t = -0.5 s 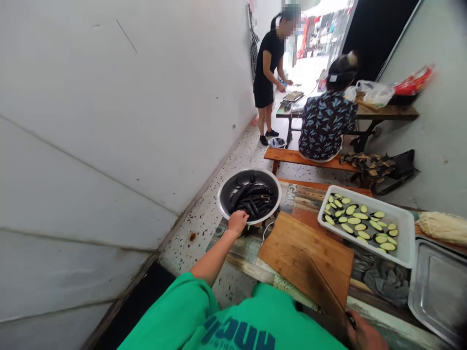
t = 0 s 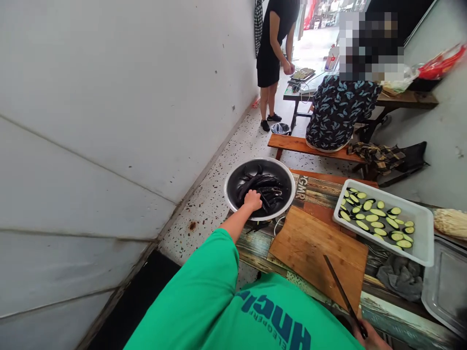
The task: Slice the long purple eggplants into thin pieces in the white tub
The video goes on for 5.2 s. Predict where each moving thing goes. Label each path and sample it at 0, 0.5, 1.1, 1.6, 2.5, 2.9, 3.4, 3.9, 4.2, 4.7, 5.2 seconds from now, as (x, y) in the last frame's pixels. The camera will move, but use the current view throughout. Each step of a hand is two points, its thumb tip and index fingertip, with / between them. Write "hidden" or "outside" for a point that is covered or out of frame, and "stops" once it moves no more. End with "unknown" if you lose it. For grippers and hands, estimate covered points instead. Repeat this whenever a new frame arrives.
cleaver with dark blade: hidden hidden (345, 276) (342, 284) (335, 260) (340, 282) (336, 268) (335, 278) (331, 273) (332, 272) (321, 246)
slender purple eggplant: hidden (276, 205) (310, 250) (309, 250) (310, 248) (307, 247) (308, 247) (304, 248) stops
left hand: (259, 200)/(259, 198) (278, 209)/(282, 204) (323, 260)/(326, 256) (321, 263)/(319, 265) (323, 264)/(327, 264) (319, 263)/(319, 266) (321, 263)/(322, 265) (313, 261)/(315, 263) (313, 260)/(316, 262) (315, 257)/(316, 261) (313, 258)/(318, 257)

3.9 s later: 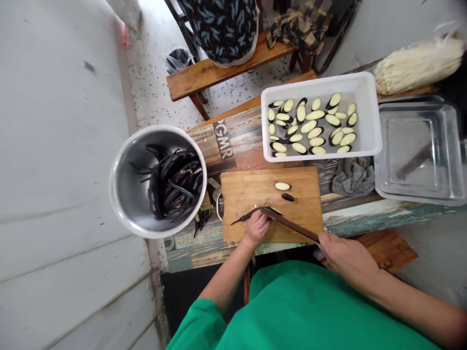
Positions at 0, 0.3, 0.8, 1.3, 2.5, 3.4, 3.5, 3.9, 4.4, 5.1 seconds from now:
cleaver with dark blade: (293, 227) (289, 223) (288, 225) (270, 200) (280, 205) (270, 201) (276, 201) (297, 221) (278, 213) (292, 222)
right hand: (330, 246)/(326, 247) (315, 238)/(314, 240) (318, 242)/(319, 247) (287, 219)/(293, 221) (298, 220)/(305, 222) (289, 215)/(296, 216) (293, 216)/(300, 216) (318, 234)/(325, 236) (298, 225)/(306, 224) (314, 233)/(322, 234)

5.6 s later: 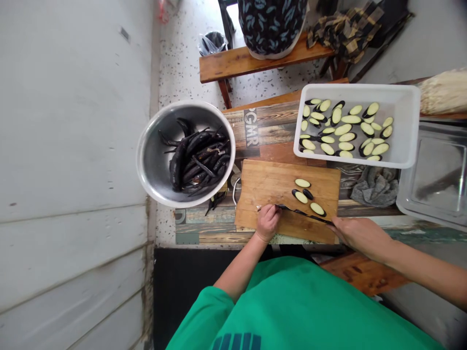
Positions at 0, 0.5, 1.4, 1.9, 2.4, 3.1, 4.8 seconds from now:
cleaver with dark blade: (309, 217) (299, 201) (302, 223) (280, 202) (311, 217) (345, 231) hidden
bunch of eggplant slices: (306, 197) (306, 197) (306, 197) (306, 197) (304, 198) (314, 206) hidden
left hand: (279, 214)/(283, 212) (279, 215)/(282, 212) (276, 215)/(280, 212) (275, 213)/(279, 209) (238, 195)/(238, 190) (290, 192)/(287, 194) (207, 160)/(200, 148)
right hand: (331, 227)/(337, 229) (316, 219)/(322, 220) (328, 236)/(331, 240) (297, 217)/(302, 220) (345, 230)/(339, 221) (365, 258)/(360, 259) unknown

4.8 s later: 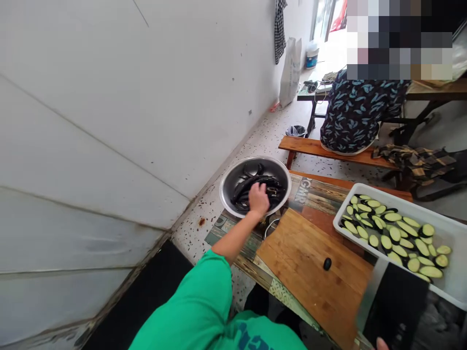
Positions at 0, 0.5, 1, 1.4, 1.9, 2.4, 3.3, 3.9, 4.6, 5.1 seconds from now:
cleaver with dark blade: hidden hidden (359, 322) (350, 325) (357, 322) (360, 325) (335, 315) (323, 287) (328, 305) (328, 308)
long curved purple eggplant: hidden hidden hidden (296, 252) (297, 263) (297, 263) (294, 261) (293, 260) (291, 260) (289, 258)
small dark eggplant end slice: (328, 263) (328, 263) (328, 263) (328, 263) (328, 263) (351, 252) hidden hidden hidden hidden
left hand: (267, 195)/(267, 186) (242, 187)/(239, 178) unknown

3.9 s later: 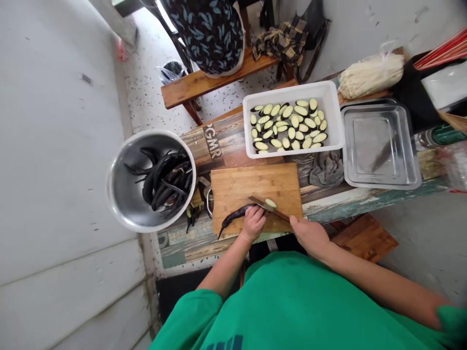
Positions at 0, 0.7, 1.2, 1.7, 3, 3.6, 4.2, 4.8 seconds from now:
cleaver with dark blade: (271, 209) (279, 218) (279, 221) (258, 204) (271, 219) (264, 213) (266, 219) (253, 207)
long curved purple eggplant: (242, 211) (241, 212) (238, 213) (240, 212) (232, 216) stops
left hand: (266, 216)/(268, 216) (265, 216)/(266, 217) (260, 217)/(262, 218) (261, 217)/(262, 217) (253, 217)/(255, 215) (251, 216)/(253, 215) stops
right hand: (299, 228)/(296, 226) (302, 234)/(299, 233) (307, 240)/(305, 239) (279, 218)/(281, 219) (299, 236)/(294, 233) (289, 229)/(286, 227) (294, 234)/(291, 234) (275, 221)/(276, 220)

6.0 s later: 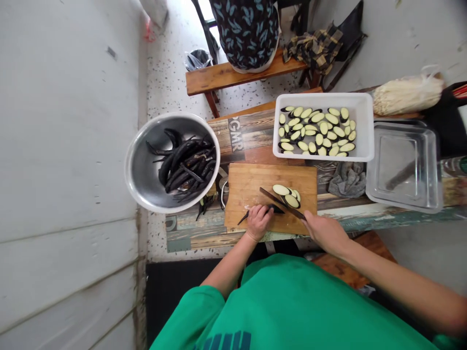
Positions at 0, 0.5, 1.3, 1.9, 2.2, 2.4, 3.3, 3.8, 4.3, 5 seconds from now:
cleaver with dark blade: (285, 205) (292, 215) (289, 219) (276, 209) (285, 217) (264, 204) (255, 196) (270, 215) (268, 212) (275, 219)
left hand: (272, 215)/(274, 210) (273, 214)/(273, 214) (271, 217)/(273, 216) (269, 218)/(272, 217) (269, 218)/(271, 218) (268, 218)/(272, 216) (264, 218)/(267, 216) (256, 220)/(260, 215) stops
right hand: (303, 221)/(306, 222) (313, 232)/(317, 235) (314, 238)/(316, 239) (298, 225)/(299, 225) (306, 234)/(306, 234) (283, 219)/(286, 217) (273, 211)/(277, 210) (296, 229)/(294, 228) (286, 224)/(289, 222) (298, 230)/(300, 231)

